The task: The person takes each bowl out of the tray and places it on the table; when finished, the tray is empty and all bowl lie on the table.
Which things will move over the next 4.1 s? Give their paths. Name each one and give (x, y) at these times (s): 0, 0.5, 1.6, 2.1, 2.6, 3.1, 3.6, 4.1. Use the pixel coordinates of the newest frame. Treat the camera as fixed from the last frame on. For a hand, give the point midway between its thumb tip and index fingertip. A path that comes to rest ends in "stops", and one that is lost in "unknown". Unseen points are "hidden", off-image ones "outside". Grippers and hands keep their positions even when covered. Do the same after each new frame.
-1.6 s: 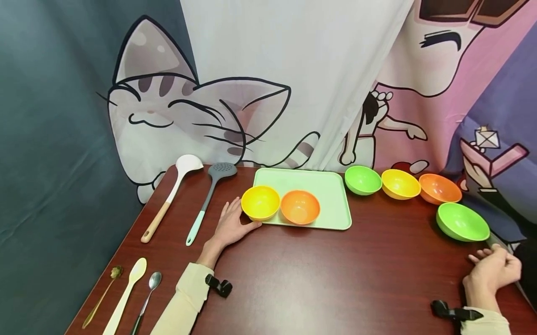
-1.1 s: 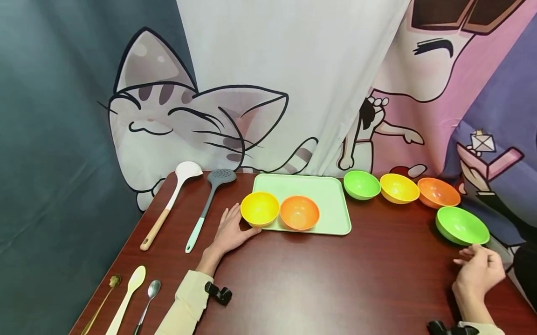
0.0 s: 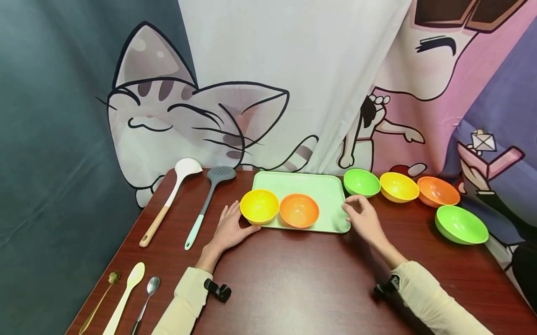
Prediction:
orange plastic bowl: (300, 211) (300, 211) (315, 209) (328, 211) (354, 213) (379, 216) (399, 220) (412, 218)
right hand: (344, 204) (317, 202) (327, 199) (338, 199) (366, 202) (395, 210) (419, 221) (433, 225)

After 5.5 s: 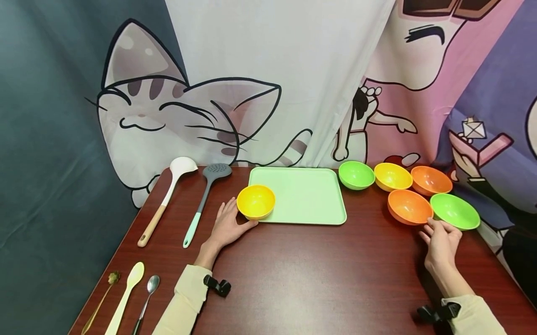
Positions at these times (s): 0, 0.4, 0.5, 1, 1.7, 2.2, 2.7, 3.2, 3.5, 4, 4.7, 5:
yellow plastic bowl: (256, 202) (256, 202) (256, 202) (256, 202) (256, 202) (256, 202) (256, 202) (256, 202) (256, 202) (260, 203) (314, 207) (342, 209)
right hand: (437, 221) (441, 220) (438, 219) (403, 209) (353, 202) (325, 198) (292, 195) (272, 196) (269, 196) (273, 196) (326, 199) (358, 206)

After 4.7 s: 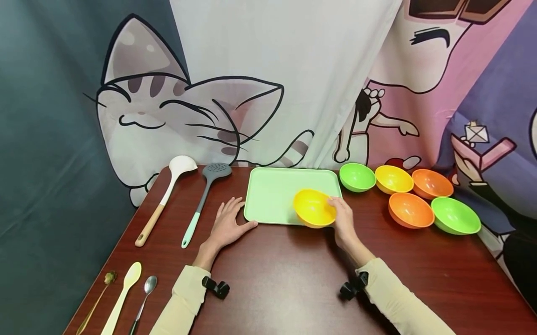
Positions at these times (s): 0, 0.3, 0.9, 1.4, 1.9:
yellow plastic bowl: (315, 208) (343, 211) (365, 209) (369, 208) (370, 207)
right hand: (327, 201) (360, 208) (385, 216) stops

